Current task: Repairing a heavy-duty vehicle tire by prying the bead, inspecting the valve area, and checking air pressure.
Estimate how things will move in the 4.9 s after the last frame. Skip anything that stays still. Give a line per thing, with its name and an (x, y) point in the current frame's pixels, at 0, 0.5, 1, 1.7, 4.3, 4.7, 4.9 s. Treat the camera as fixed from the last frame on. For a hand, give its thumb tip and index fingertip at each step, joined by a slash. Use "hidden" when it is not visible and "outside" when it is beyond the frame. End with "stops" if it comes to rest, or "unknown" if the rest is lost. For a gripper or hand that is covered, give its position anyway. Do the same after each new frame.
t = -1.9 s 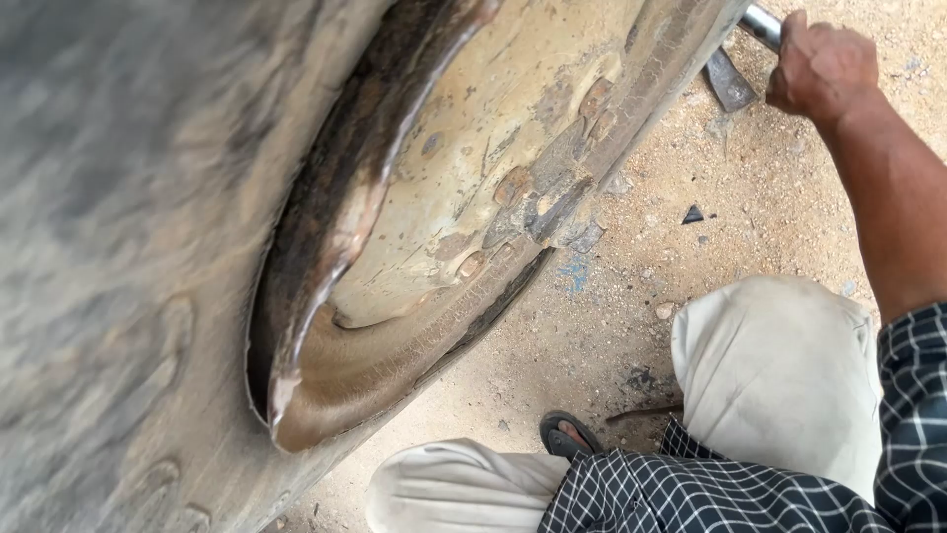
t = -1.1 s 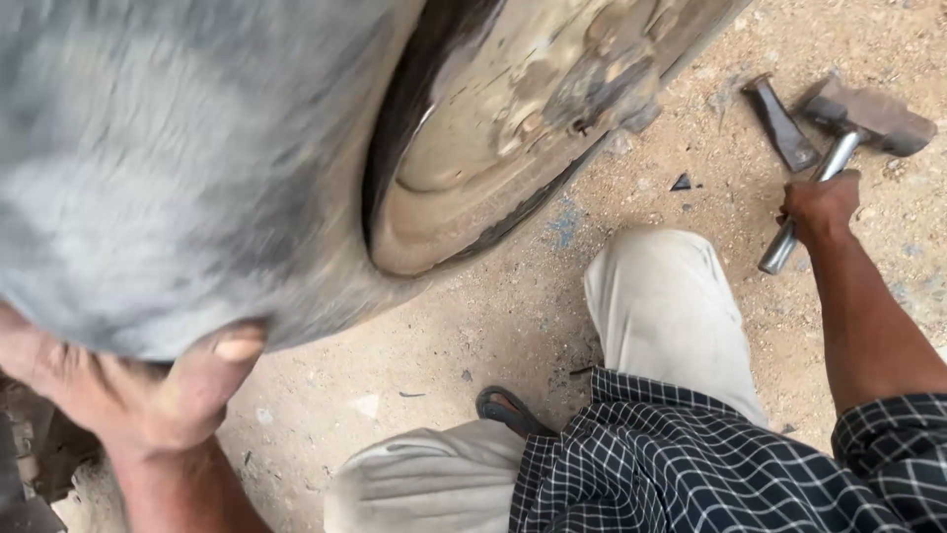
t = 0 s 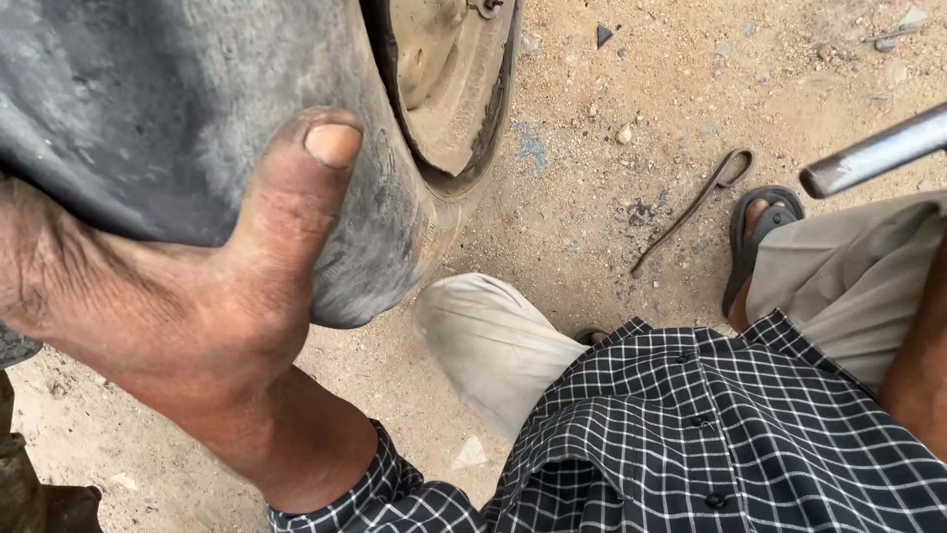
steel-handled sledge hammer: (925, 133) (603, 187) (811, 108) (906, 235) (676, 67) stops
left hand: (349, 199)/(20, 82) (363, 178)/(70, 72) (342, 184)/(225, 150) (287, 284)/(194, 272) unknown
right hand: (941, 78)/(936, 103) (585, 210)/(587, 199) (691, 139)/(689, 147) outside/(937, 205) (422, 228)/(400, 198) (405, 217)/(396, 205) (394, 205)/(397, 193)

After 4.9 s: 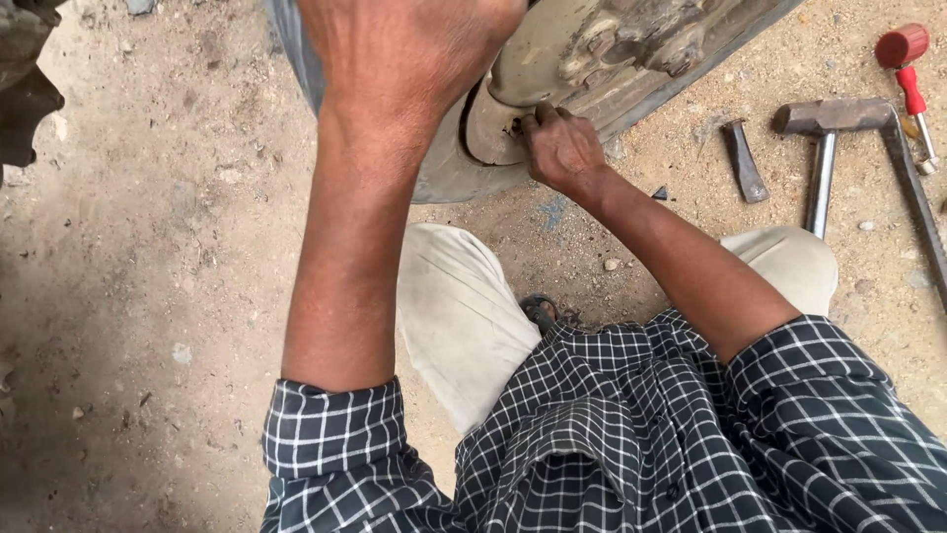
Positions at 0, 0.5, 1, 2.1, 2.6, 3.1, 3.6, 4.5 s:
large worn tire on beige rim: hidden (561, 33) (490, 59) (494, 58) (487, 68) (488, 55) (476, 64) (498, 47)
right hand: (532, 123)/(535, 120) (527, 141)/(535, 129) (515, 135)/(527, 127) (524, 143)/(524, 130) (530, 153)/(526, 144) (518, 143)/(528, 140) (527, 158)/(528, 174) (534, 146)/(542, 149)

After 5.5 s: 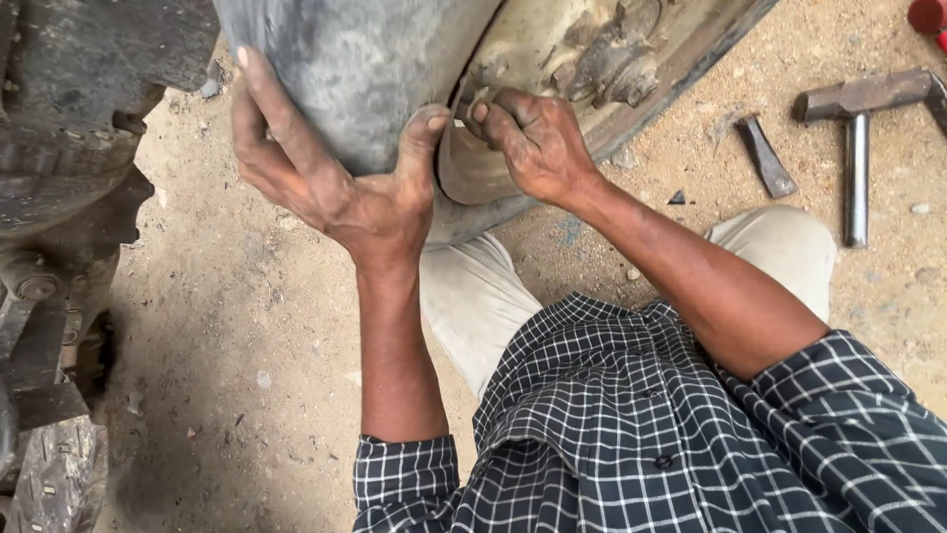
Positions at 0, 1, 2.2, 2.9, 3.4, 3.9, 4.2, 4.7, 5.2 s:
large worn tire on beige rim: (473, 67) (503, 57) outside outside (457, 157) stops
thin metal tool with looped end: hidden hidden hidden hidden hidden (515, 368) (533, 366) (540, 316) (528, 240)
right hand: (487, 115)/(487, 136) outside/(556, 19) outside outside/(575, 45) (483, 92)/(494, 125) (474, 209)/(486, 229) (542, 224)/(553, 243) (461, 123)/(472, 151) outside/(480, 22)

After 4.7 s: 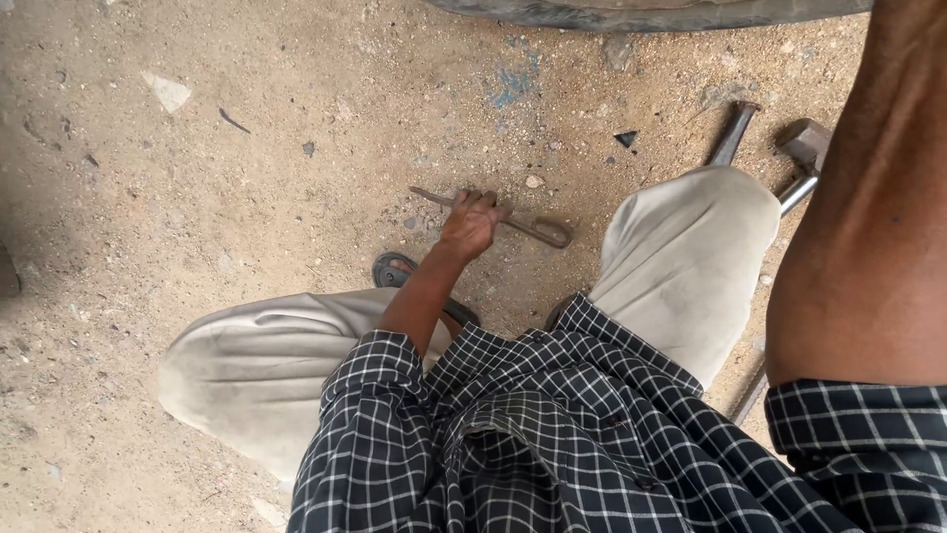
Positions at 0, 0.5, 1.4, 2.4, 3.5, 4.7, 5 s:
thin metal tool with looped end: (500, 216) (588, 158) stops
left hand: (493, 218)/(510, 210) outside outside outside outside outside outside
right hand: outside/(660, 2) outside outside outside outside outside outside

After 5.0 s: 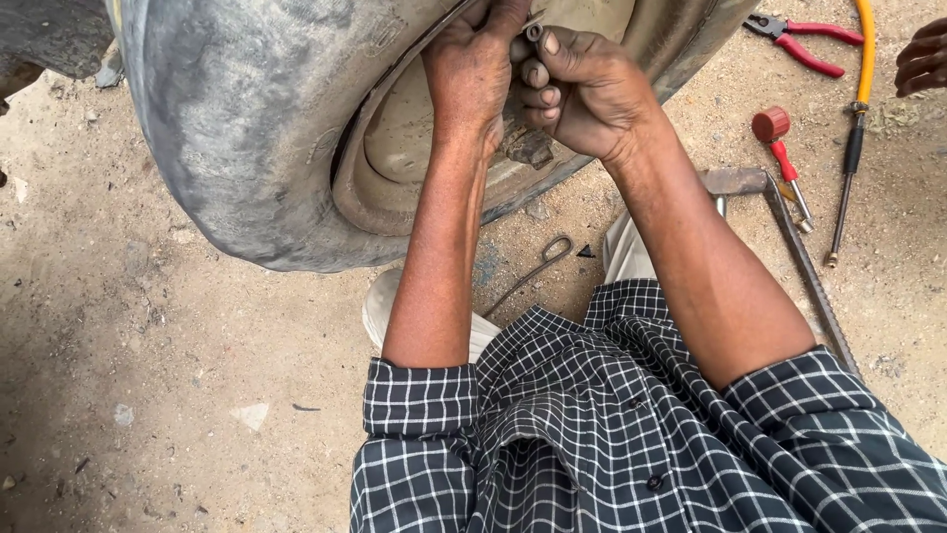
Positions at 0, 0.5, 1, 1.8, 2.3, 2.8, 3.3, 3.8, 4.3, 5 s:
small metal valve fitting: (534, 33) (531, 25) (542, 25) (541, 28) (545, 44) (549, 58) (531, 51) (541, 48) (534, 45) (552, 44)
left hand: outside/(524, 9) outside/(524, 7) (521, 1)/(527, 20) (523, 5)/(513, 43) (518, 23)/(515, 56) (509, 33)/(512, 66) (513, 22)/(512, 56) (512, 20)/(511, 55) (514, 9)/(513, 37) outside/(531, 28)
right hand: (548, 33)/(524, 49) (546, 33)/(537, 58) (536, 39)/(546, 63) (551, 40)/(536, 69) (550, 51)/(545, 80) (563, 38)/(542, 70) (544, 48)/(541, 70) (553, 43)/(539, 61) (541, 62)/(540, 71) (555, 71)/(555, 78)

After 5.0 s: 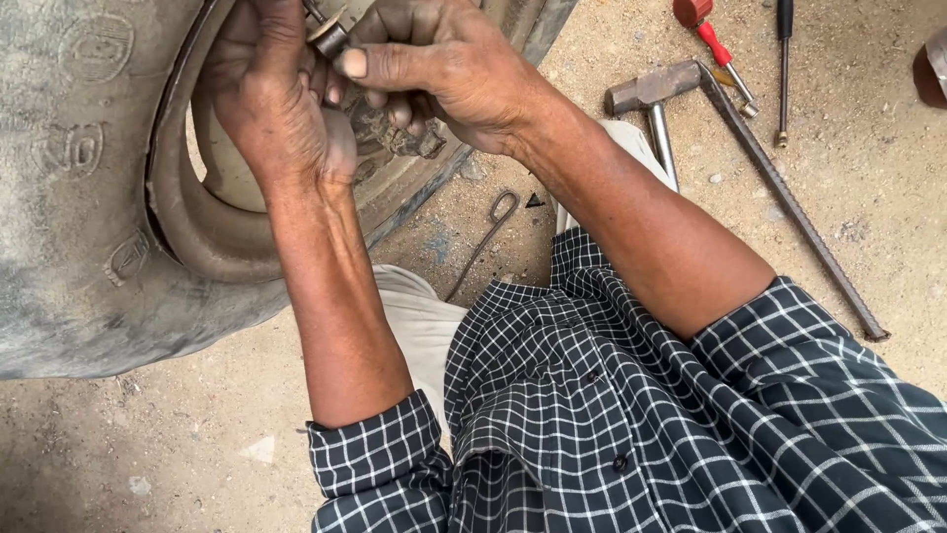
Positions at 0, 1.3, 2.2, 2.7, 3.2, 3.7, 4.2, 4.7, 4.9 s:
long rebar pry bar: (792, 204) (792, 204) (777, 201) (776, 229) (758, 189) stops
small metal valve fitting: (330, 38) (431, 96) (684, 172) stops
tiny silver valve core: hidden hidden hidden hidden hidden hidden hidden (527, 67) (335, 18)
left hand: outside/(305, 22) (272, 16)/(294, 51) (155, 175)/(199, 195) (113, 211)/(160, 233) (171, 136)/(205, 155) (177, 142)/(220, 164) (194, 116)/(237, 144) (255, 19)/(275, 16) (260, 21)/outside
right hand: (350, 71)/(359, 74) (445, 132)/(465, 130) (695, 138)/(697, 122) (678, 184)/(681, 182) (643, 158)/(639, 158) (647, 148)/(646, 140) (649, 149)/(648, 140) (532, 68)/(536, 64) (349, 29)/(361, 20)

